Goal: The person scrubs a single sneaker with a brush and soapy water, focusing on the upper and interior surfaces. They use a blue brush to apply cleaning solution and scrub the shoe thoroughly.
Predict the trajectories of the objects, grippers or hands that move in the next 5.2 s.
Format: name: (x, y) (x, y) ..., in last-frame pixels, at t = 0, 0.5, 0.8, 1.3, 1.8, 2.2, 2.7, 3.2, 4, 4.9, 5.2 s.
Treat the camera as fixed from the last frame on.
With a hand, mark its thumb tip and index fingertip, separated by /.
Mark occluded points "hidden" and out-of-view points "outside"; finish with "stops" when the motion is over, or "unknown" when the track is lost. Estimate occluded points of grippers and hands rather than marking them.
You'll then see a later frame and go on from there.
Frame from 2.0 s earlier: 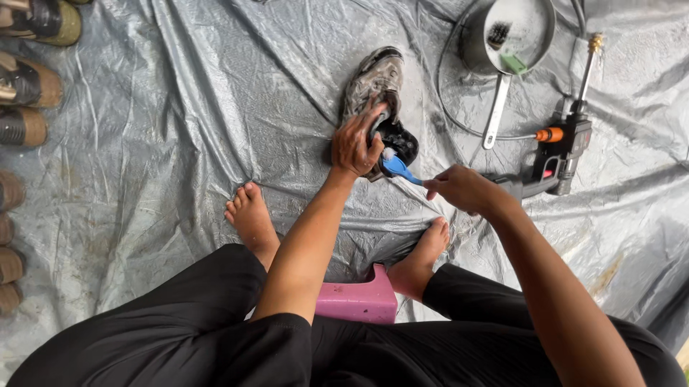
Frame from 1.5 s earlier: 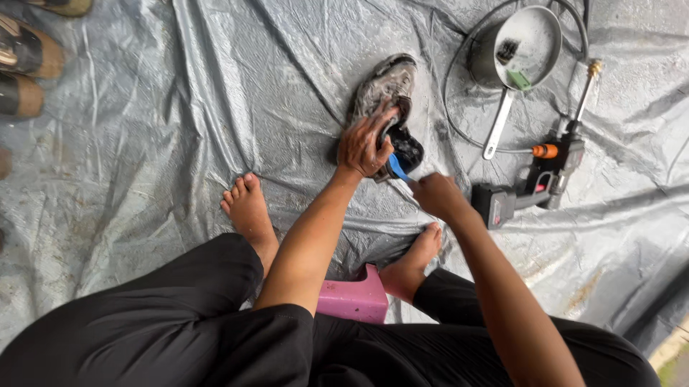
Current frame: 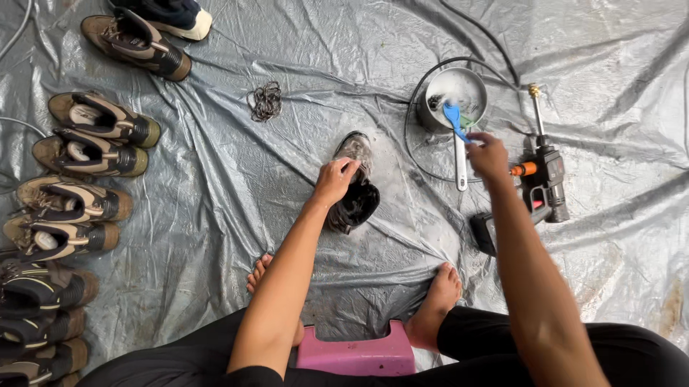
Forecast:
soapy brown high-top sneaker: (353, 185) (343, 203) (344, 204) (340, 203) (344, 203) (342, 207) (341, 206) (339, 201) stops
blue scrub brush: (458, 126) (350, 220) (342, 214) (341, 216) (347, 195) (344, 197) (338, 212) (348, 218) (344, 211) (339, 193) (337, 201)
left hand: (364, 157)/(361, 164) (330, 182)/(336, 186) (325, 187)/(330, 186) (326, 188)/(332, 190) (331, 192)/(335, 193) (331, 195)/(332, 196) (322, 195)/(323, 195) (321, 195)/(323, 196) (318, 190)/(329, 194) stops
right hand: (468, 146)/(468, 137) (364, 243)/(360, 232) (354, 238)/(352, 230) (354, 243)/(353, 235) (354, 222)/(353, 215) (352, 218)/(351, 212) (348, 234)/(347, 228) (357, 245)/(357, 240) (351, 237)/(351, 235) (348, 220)/(348, 215) (348, 227)/(346, 223)

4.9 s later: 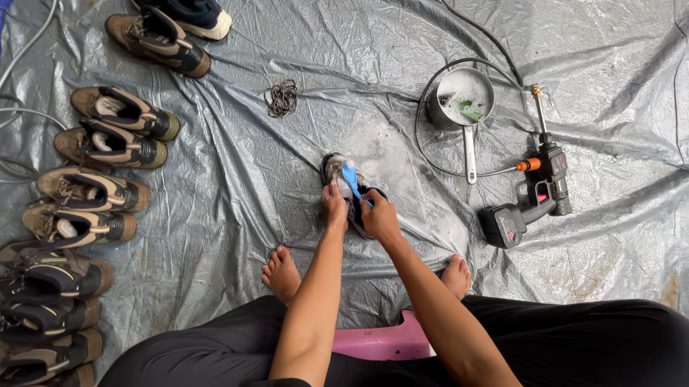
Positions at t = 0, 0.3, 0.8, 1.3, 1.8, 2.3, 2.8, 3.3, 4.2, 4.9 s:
blue scrub brush: (354, 185) (353, 193) (343, 184) (346, 211) (351, 203) (356, 197) (375, 180) (448, 114) (358, 187) (396, 202)
left hand: (332, 182)/(338, 188) (331, 179)/(339, 186) (332, 182)/(329, 186) (330, 185)/(331, 188) (331, 186)/(336, 189) (330, 180)/(333, 183) (330, 176)/(337, 179) (335, 178)/(341, 179) (335, 175)/(341, 178) (375, 180)/(373, 180)
right hand: (364, 210)/(363, 206) (364, 217)/(361, 213) (353, 208)/(351, 205) (359, 229)/(359, 225) (360, 223)/(360, 220) (366, 221)/(366, 219) (396, 194)/(395, 193) (453, 145)/(450, 140) (369, 211)/(367, 204) (425, 216)/(421, 213)

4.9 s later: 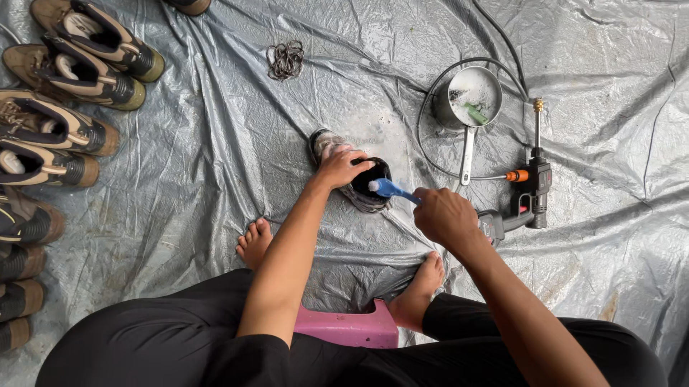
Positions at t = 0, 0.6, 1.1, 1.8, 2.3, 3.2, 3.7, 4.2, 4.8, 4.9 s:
soapy brown high-top sneaker: (351, 172) (348, 166) (353, 170) (353, 168) (373, 146) (389, 161) (425, 177) (405, 183) (439, 184) (428, 166)
blue scrub brush: (397, 192) (369, 194) (359, 182) (369, 186) (384, 191) (431, 206) (446, 219) (461, 233) (489, 208) (481, 221)
left hand: (377, 166)/(373, 165) (377, 163)/(365, 159) (328, 138)/(325, 127) (319, 131)/(325, 128) (342, 132)/(368, 129) (322, 145)/(372, 123) (354, 164)/(405, 141) (347, 168)/(408, 147) (388, 156)/(442, 138) (373, 140)/(431, 118)
right hand: (425, 212)/(419, 208) (390, 208)/(395, 213) (366, 195)/(373, 201) (373, 197)/(379, 207) (399, 171)/(402, 199) (444, 218)/(445, 245) (471, 225)/(472, 239) (462, 245)/(471, 252) (478, 220)/(483, 228) (477, 235)/(482, 246)

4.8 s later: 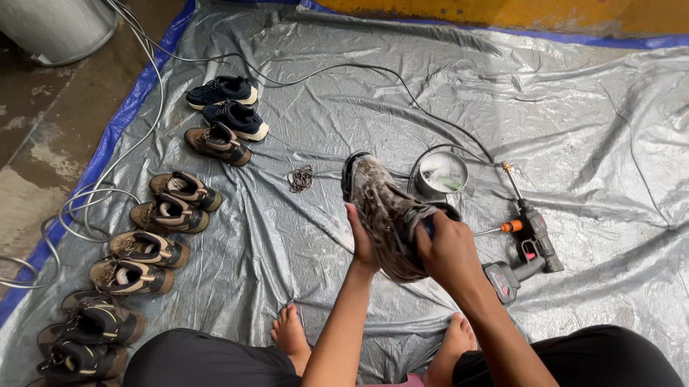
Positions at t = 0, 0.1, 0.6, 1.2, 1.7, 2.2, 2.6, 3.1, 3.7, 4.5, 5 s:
soapy brown high-top sneaker: (391, 217) (375, 205) (411, 221) (365, 225) (390, 226) (391, 230) (382, 209) (403, 223) (360, 212) (372, 221) (384, 220)
blue scrub brush: (426, 225) (418, 231) (423, 247) (431, 267) (453, 262) (435, 271) (430, 256) (414, 253) (397, 250) (410, 269) (414, 273)
left hand: (345, 202)/(389, 190) (327, 191)/(374, 178) (352, 206)/(396, 193) (315, 222)/(346, 196) (326, 221)/(367, 200) (334, 215)/(380, 197) (329, 204)/(365, 187) (352, 199)/(380, 191) (308, 199)/(349, 181) (315, 210)/(349, 192) (329, 220)/(355, 201)
right hand: (419, 233)/(431, 241) (415, 240)/(428, 251) (437, 248)/(447, 258) (434, 274)/(453, 298) (441, 270)/(453, 289) (435, 278)/(447, 287) (446, 277)/(450, 293) (444, 265)/(447, 281) (437, 277)/(445, 302) (421, 277)/(431, 299) (421, 285)/(447, 312)

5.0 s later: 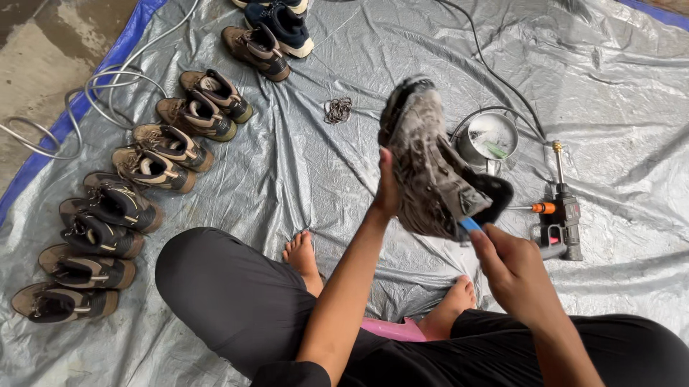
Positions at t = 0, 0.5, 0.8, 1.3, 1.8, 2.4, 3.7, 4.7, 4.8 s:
soapy brown high-top sneaker: (435, 168) (412, 157) (426, 166) (431, 178) (418, 181) (404, 170) (436, 181) (442, 171) (432, 168)
blue scrub brush: (469, 225) (455, 229) (458, 240) (441, 236) (449, 248) (497, 212) (490, 218) (494, 166) (482, 176)
left hand: (379, 155)/(405, 142) (364, 148)/(408, 136) (381, 156)/(407, 150) (373, 160)/(412, 151) (359, 166)/(394, 148) (346, 167)/(381, 148) (394, 169)/(429, 161) (375, 180)/(397, 170) (381, 168)/(397, 179)
right hand: (474, 238)/(497, 269) (487, 254)/(507, 282) (482, 250)/(483, 275) (474, 247)/(485, 277) (466, 256)/(485, 287) (508, 236)/(539, 257) (477, 217)/(479, 207) (480, 180)/(482, 175) (462, 178)/(459, 174)

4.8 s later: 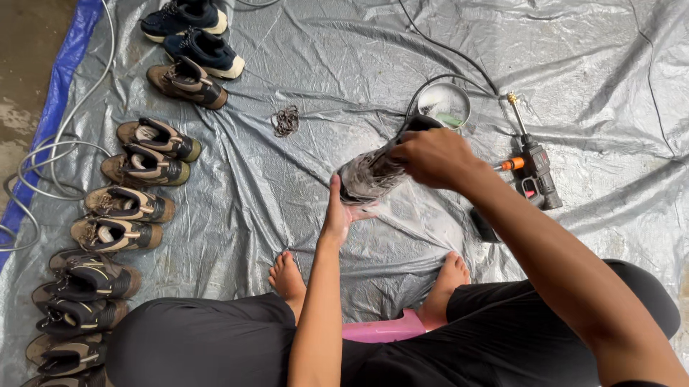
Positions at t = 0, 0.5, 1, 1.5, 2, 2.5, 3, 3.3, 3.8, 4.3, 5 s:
soapy brown high-top sneaker: (379, 169) (377, 190) (381, 189) (385, 185) (382, 193) (384, 196) (389, 188) (384, 192) (384, 188) stops
blue scrub brush: (427, 167) (411, 201) (389, 200) (386, 199) (386, 207) (386, 204) (389, 180) (385, 192) (386, 187) (387, 198) (388, 199)
left hand: (328, 182)/(353, 185) (368, 224)/(384, 256) (373, 214)/(366, 223) (379, 204)/(368, 211) (386, 221)/(375, 213) (387, 227)/(375, 212) (387, 218)/(375, 213) (386, 215)/(369, 198) stops
right hand: (408, 174)/(405, 170) (387, 219)/(382, 212) (407, 220)/(404, 222) (394, 213)/(394, 210) (398, 231)/(395, 229) (392, 222)/(391, 223) (391, 202)/(390, 203) (390, 207)/(389, 208) (390, 203)/(388, 203) (391, 220)/(390, 219) (389, 220)/(391, 217)

